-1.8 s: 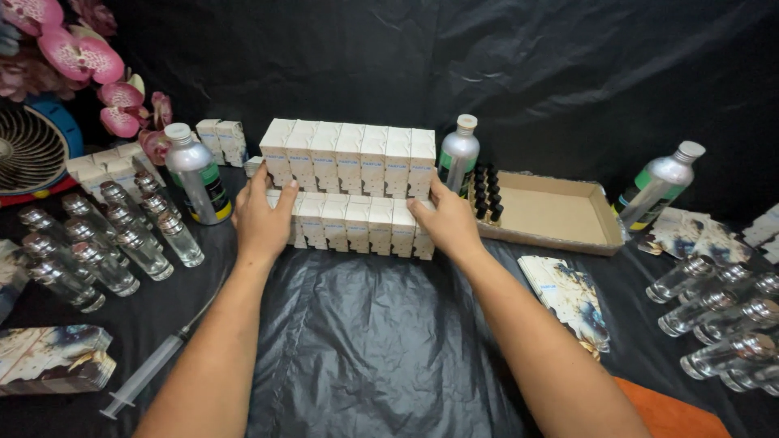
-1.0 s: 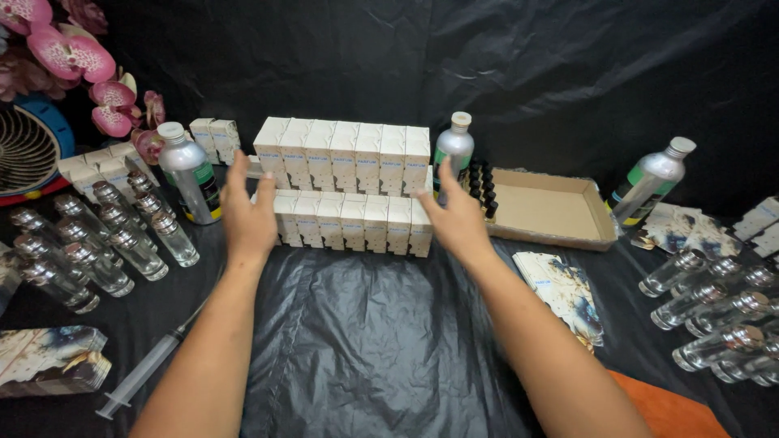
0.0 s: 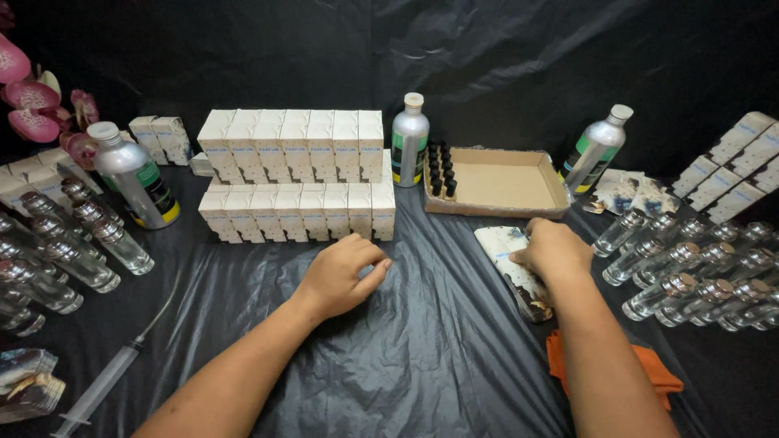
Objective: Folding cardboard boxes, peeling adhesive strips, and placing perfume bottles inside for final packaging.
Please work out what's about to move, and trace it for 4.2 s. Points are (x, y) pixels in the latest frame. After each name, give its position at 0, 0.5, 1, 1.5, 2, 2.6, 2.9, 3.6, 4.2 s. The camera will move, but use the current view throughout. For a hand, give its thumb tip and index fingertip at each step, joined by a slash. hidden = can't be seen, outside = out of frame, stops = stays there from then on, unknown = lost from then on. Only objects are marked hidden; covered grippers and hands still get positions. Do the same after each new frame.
small marble-patterned cardboard perfume box: (514, 268) (482, 252) (373, 225) (370, 236) (373, 216) (376, 221) (367, 214) (372, 215) (383, 225)
left hand: (387, 261)/(380, 271) (388, 261)/(386, 266) (353, 225)/(352, 209) (362, 226)/(370, 209) (378, 247)/(375, 239) (385, 255)/(382, 248) (375, 242)/(372, 238) (378, 247)/(375, 241) (386, 258)/(384, 250)
right hand: (514, 258)/(529, 236) (486, 238)/(491, 207) (387, 205)/(386, 194) (367, 222)/(371, 216) (368, 215)/(410, 163) (385, 210)/(386, 200) (363, 242)/(362, 229) (359, 235)/(361, 227) (392, 210)/(392, 203)

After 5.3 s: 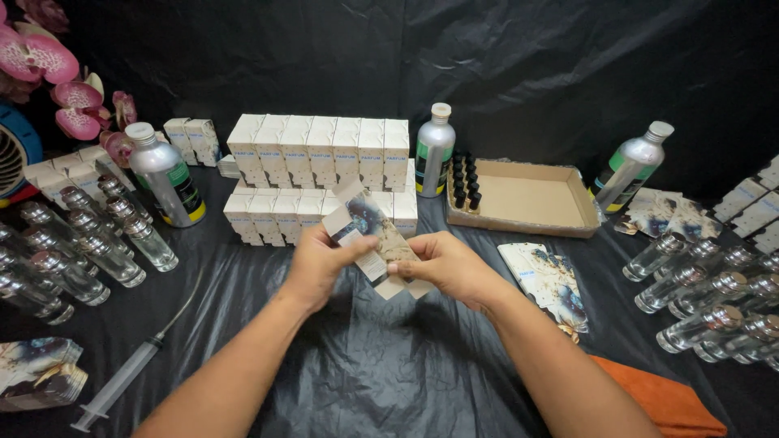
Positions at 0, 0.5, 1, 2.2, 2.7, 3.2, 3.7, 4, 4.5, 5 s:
small marble-patterned cardboard perfume box: (374, 237) (375, 235) (376, 235) (374, 236) (379, 232) (390, 252) (400, 268) (404, 280) (413, 292) (409, 294)
left hand: (387, 240)/(371, 236) (385, 240)/(377, 231) (392, 251)/(386, 243) (391, 255)/(384, 248) (362, 229)/(355, 217) (388, 254)/(373, 225) (399, 263)/(399, 229) (403, 270)/(405, 241) (413, 285)/(414, 255) (409, 283)/(410, 254)
right hand: (386, 269)/(382, 265) (389, 265)/(384, 258) (387, 265)/(383, 258) (386, 268)/(382, 262) (386, 261)/(375, 255) (399, 251)/(408, 202) (405, 255)/(400, 234) (405, 236)/(407, 197) (404, 232)/(407, 221) (408, 237)/(409, 224)

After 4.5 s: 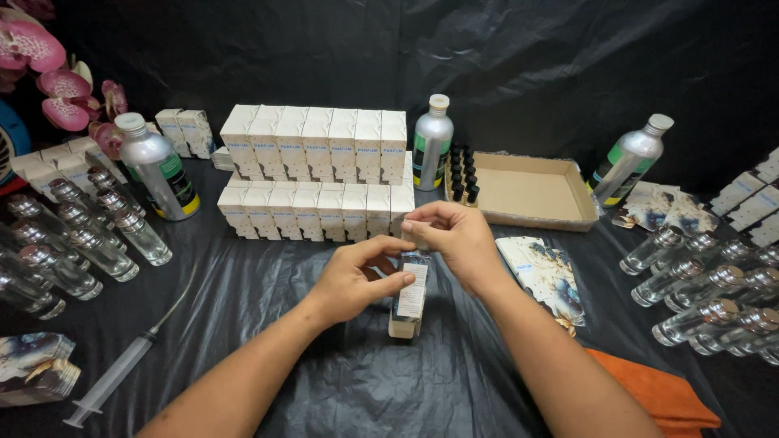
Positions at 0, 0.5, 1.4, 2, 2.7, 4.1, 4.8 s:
small marble-patterned cardboard perfume box: (410, 287) (407, 290) (404, 290) (405, 290) (404, 289) (397, 279) (394, 277)
left hand: (411, 280)/(412, 250) (406, 278)/(408, 249) (406, 278)/(407, 249) (406, 279)/(407, 249) (405, 277)/(406, 247) (397, 263)/(396, 231) (391, 256)/(390, 233)

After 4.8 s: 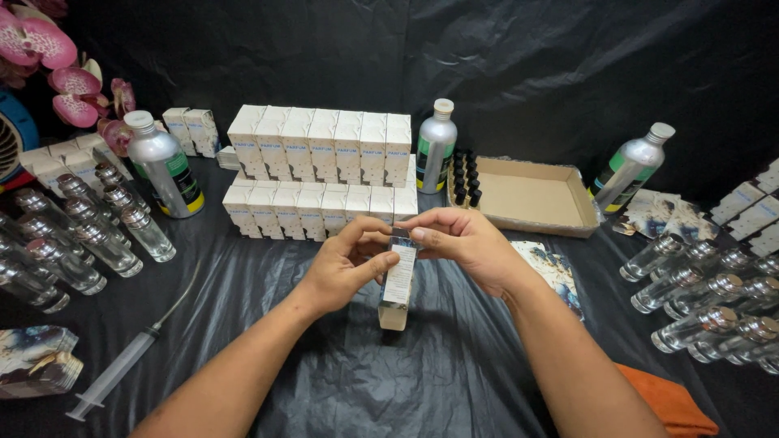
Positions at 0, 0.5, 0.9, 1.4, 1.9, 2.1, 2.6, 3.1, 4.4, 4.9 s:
small marble-patterned cardboard perfume box: (398, 277) (395, 275) (392, 254) (408, 233) (401, 239) (401, 241) (407, 269) (414, 285) stops
left hand: (395, 257)/(394, 234) (392, 254)/(390, 225) (376, 231)/(372, 212) (393, 262)/(382, 217) (394, 269)/(385, 201) (395, 270)/(384, 197) (404, 284)/(407, 237) (410, 292)/(420, 249) (409, 290)/(420, 247) (406, 286)/(415, 245)
right hand: (406, 233)/(397, 225) (400, 244)/(393, 227) (390, 286)/(397, 224) (415, 217)/(445, 184) (394, 236)/(400, 194) (394, 239)/(398, 206) (416, 212)/(409, 204) (410, 228)/(412, 216) (410, 225)/(414, 215) (417, 222)/(415, 212)

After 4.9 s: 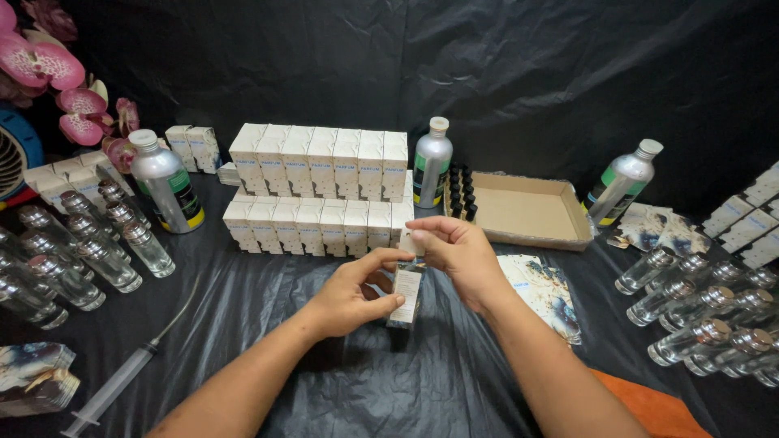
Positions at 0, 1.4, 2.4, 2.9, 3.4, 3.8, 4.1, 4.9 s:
small marble-patterned cardboard perfume box: (405, 294) (407, 298) (401, 285) (397, 285) (400, 271) stops
small perfume bottle with black cap: (470, 213) (470, 213) (470, 213) (470, 213) (470, 213) (469, 217) (477, 214) (406, 218)
left hand: (402, 298)/(411, 258) (403, 301)/(413, 261) (399, 293)/(405, 250) (392, 298)/(398, 235) (390, 285)/(378, 222) (394, 287)/(384, 226) (394, 285)/(388, 230) (394, 283)/(394, 237)
right hand: (413, 236)/(411, 226) (407, 239)/(409, 230) (414, 232)/(407, 213) (404, 249)/(407, 205) (468, 214)/(474, 195) (465, 224)/(463, 211) (474, 219)/(470, 206) (406, 224)/(417, 187)

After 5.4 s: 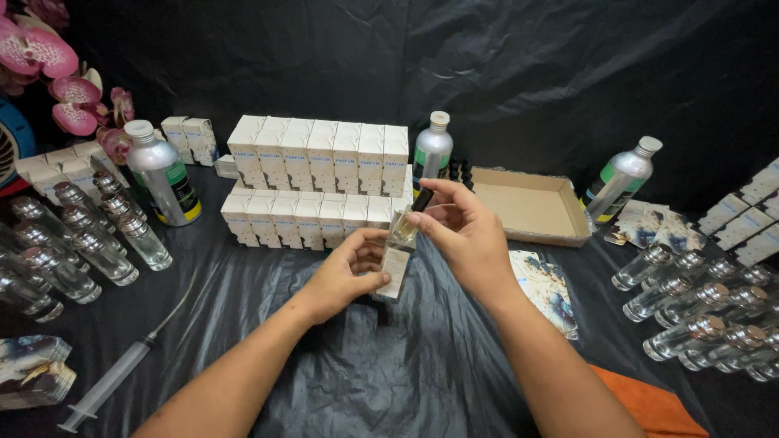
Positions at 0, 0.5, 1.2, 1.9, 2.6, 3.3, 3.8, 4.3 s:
small marble-patterned cardboard perfume box: (394, 265) (396, 263) (394, 262) (395, 261) (384, 243) (372, 248) (239, 175) (241, 174)
small perfume bottle with black cap: (414, 213) (404, 229) hidden hidden hidden hidden hidden hidden
left hand: (392, 276)/(391, 234) (396, 276)/(392, 231) (392, 272)/(389, 216) (390, 271)/(385, 223) (380, 250)/(369, 201) (358, 251)/(362, 231) (228, 179)/(227, 155) (234, 182)/(234, 143)
right hand: (410, 218)/(424, 183) (398, 235)/(402, 211) (397, 250)/(395, 229) (409, 223)/(403, 217) (379, 282)/(408, 205) (398, 266)/(380, 223) (445, 247)/(443, 246) (445, 254)/(444, 254)

